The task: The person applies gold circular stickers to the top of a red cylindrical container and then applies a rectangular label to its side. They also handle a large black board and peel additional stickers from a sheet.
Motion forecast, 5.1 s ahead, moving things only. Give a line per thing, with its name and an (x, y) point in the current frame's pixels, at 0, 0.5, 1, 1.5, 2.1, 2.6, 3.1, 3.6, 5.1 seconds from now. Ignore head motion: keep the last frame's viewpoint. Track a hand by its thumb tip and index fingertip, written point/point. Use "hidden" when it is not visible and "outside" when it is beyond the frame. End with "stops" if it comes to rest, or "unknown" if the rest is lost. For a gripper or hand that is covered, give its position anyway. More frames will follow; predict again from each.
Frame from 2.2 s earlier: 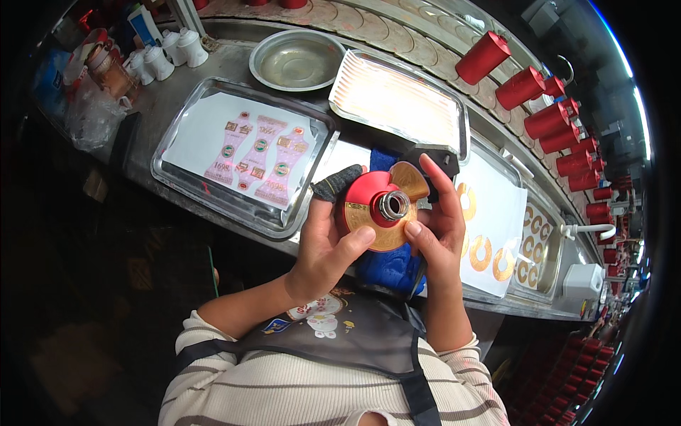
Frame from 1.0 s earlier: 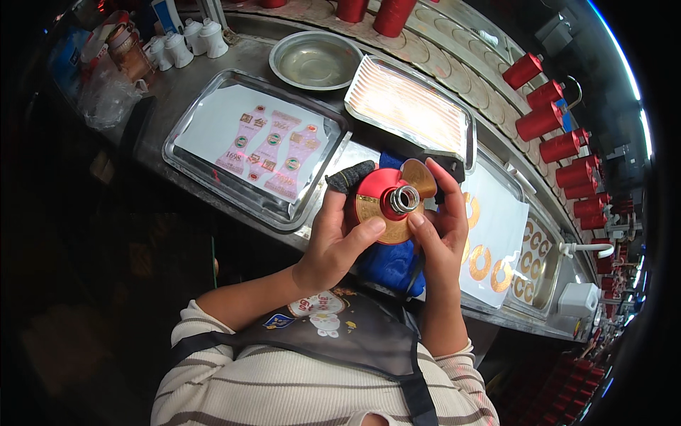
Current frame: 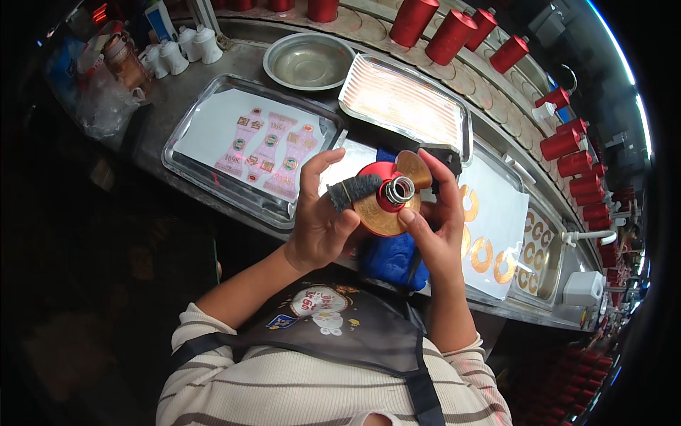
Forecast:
red cylindrical bottle: (381, 197) (373, 194) (366, 204) (365, 193) (365, 196) (371, 199) stops
gold ring sticker: (387, 213) (377, 205) (366, 207) (366, 201) (365, 202) (371, 206) stops
dark plastic scraper: (413, 266) (410, 254) (411, 247) (408, 246) (409, 245) (404, 257) (409, 259) (407, 254) (434, 225)
left hand: (357, 220)/(365, 181) (380, 249)/(369, 226) (383, 233)/(348, 174) (373, 234)/(351, 153) (366, 237)/(364, 155) (369, 207)/(370, 161) (370, 219)/(368, 163) (374, 222)/(370, 164) (375, 235)/(368, 161)
right hand: (402, 210)/(422, 154) (400, 203)/(413, 151) (395, 189)/(401, 141) (392, 190)/(412, 133) (401, 194)/(423, 137) (390, 203)/(406, 157) (386, 215)/(392, 170) (391, 200)/(389, 173) (434, 209)/(437, 194)

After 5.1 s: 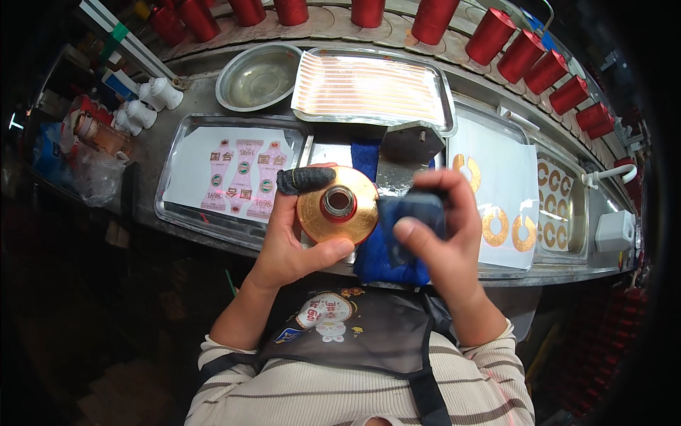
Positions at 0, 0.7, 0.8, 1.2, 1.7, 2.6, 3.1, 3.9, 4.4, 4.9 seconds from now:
red cylindrical bottle: (336, 209) (340, 211) (341, 204) (339, 207) (350, 195) (350, 189) (359, 190) (361, 189) (362, 184) (348, 192)
gold ring sticker: (336, 222) (343, 222) (345, 217) (346, 212) (358, 195) (359, 190) (363, 188) (364, 188) (364, 183) (352, 191)
dark plastic scraper: (413, 222) (404, 184) (407, 162) (404, 202) (390, 215) (397, 212) (391, 217) (386, 214) (388, 212) (388, 219)
left hand: (348, 246)/(324, 170) (355, 245)/(335, 170) (355, 242)/(335, 169) (360, 246)/(335, 168) (383, 220)/(337, 163) (379, 231)/(318, 142) (385, 228)/(333, 156) (392, 232)/(342, 159) (392, 223)/(335, 149) (382, 219)/(324, 154)
right hand: (407, 204)/(411, 185) (392, 169)/(399, 147) (393, 168)/(402, 146) (399, 204)/(394, 186) (392, 224)/(380, 214) (392, 217)/(390, 204) (384, 225)/(380, 211) (380, 226)/(382, 210) (379, 221)/(383, 211) (383, 229)/(375, 212)

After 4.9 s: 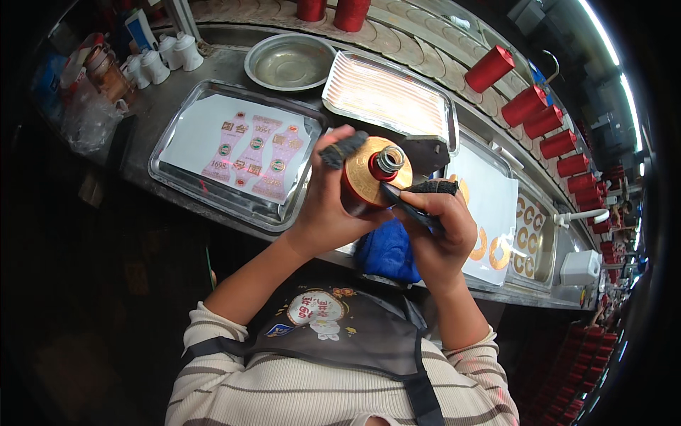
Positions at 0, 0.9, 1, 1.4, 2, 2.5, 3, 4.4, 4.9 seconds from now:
red cylindrical bottle: (370, 181) (362, 189) (362, 192) (363, 198) (361, 196) (361, 192) (369, 177) (403, 212) (414, 214)
gold ring sticker: (373, 181) (366, 196) (367, 201) (367, 206) (367, 203) (366, 199) (374, 176) hidden hidden
dark plastic scraper: (411, 208) (429, 173) (431, 164) (423, 195) (401, 135) (410, 141) (391, 226) hidden hidden
left hand: (393, 213)/(357, 142) (378, 219)/(360, 153) (373, 230)/(365, 156) (382, 231)/(360, 164) (369, 239)/(351, 149) (370, 235)/(358, 156) (380, 208)/(365, 162) (431, 212)/(399, 165) (351, 170)/(325, 142)
right hand: (401, 218)/(403, 198) (422, 164)/(429, 159) (427, 157)/(433, 152) (409, 194)/(419, 182) (381, 134)/(389, 123) (399, 150)/(403, 134) (398, 240)/(393, 224) (414, 258)/(428, 220) (431, 252)/(438, 220)

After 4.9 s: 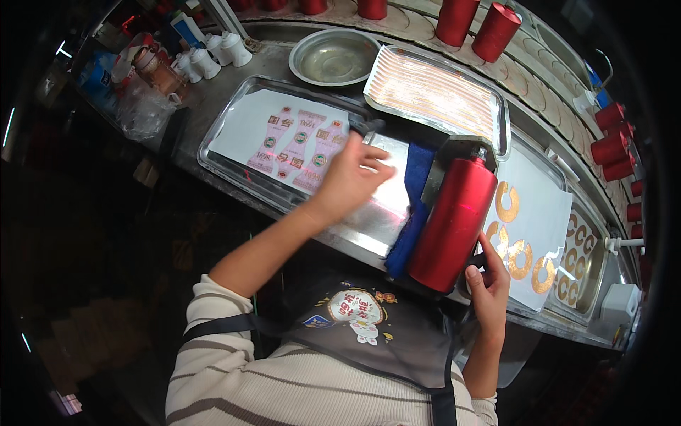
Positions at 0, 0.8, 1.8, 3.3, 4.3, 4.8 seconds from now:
red cylindrical bottle: (454, 222) (447, 226) (449, 216) (465, 235) (460, 227) (461, 225)
pink printed label: (270, 142) (247, 130) hidden (490, 269) (460, 238) (460, 236)
left hand: (391, 170)/(368, 140) (244, 98)/(234, 86) (309, 87)/(294, 64) (480, 195)/(486, 177) (430, 276)/(451, 221) (434, 264)/(453, 207)
right hand: (466, 266)/(480, 232) (469, 267)/(485, 236) (405, 293)/(451, 239) (468, 286)/(480, 253) (440, 264)/(469, 215) (444, 244)/(473, 195)

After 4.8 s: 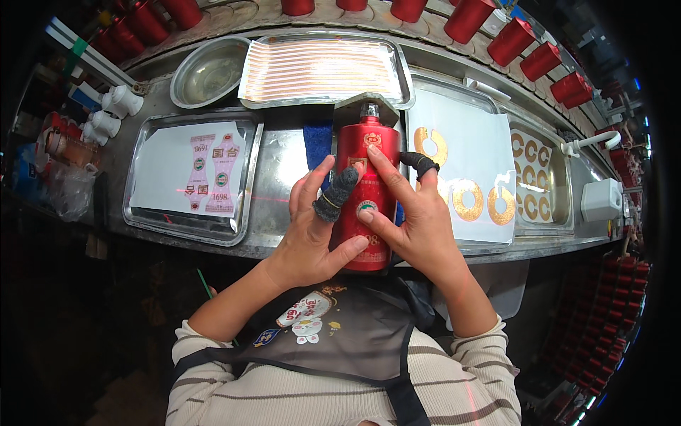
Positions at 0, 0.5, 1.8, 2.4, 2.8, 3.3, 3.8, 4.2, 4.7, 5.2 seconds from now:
right hand: (365, 218)/(376, 155) (368, 221)/(378, 158) (366, 218)/(377, 152) (364, 211)/(377, 147) (364, 209)/(379, 146) (379, 237)/(383, 174) (376, 244)/(385, 171) (376, 245)/(385, 170) (381, 245)/(387, 172) (375, 223)/(381, 159)

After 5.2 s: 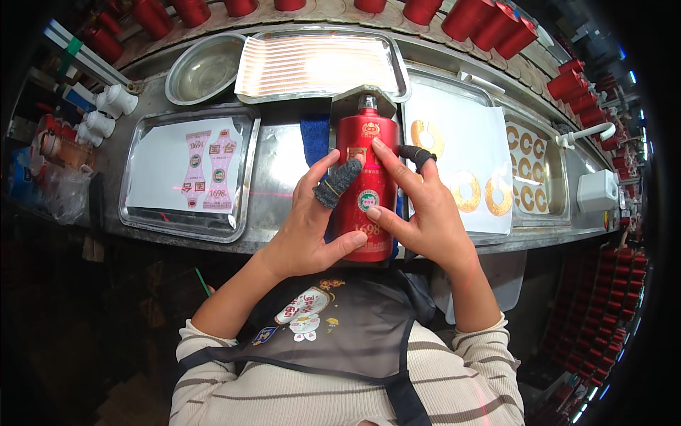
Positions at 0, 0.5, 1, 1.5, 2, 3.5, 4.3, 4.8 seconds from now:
dark plastic scraper: hidden hidden (433, 235) (409, 226) (410, 252) (413, 259) (423, 261) (428, 262)
left hand: (362, 238)/(354, 168) (361, 240)/(355, 168) (358, 237)/(336, 161) (363, 240)/(346, 166) (364, 236)/(351, 163) (360, 238)/(345, 163) (356, 236)/(345, 165) (352, 235)/(333, 160)
right hand: (376, 215)/(380, 150) (373, 217)/(382, 144) (415, 182)/(422, 142) (374, 228)/(383, 162) (374, 208)/(380, 149) (375, 217)/(383, 149) (382, 234)/(385, 168) (401, 208)/(408, 155)

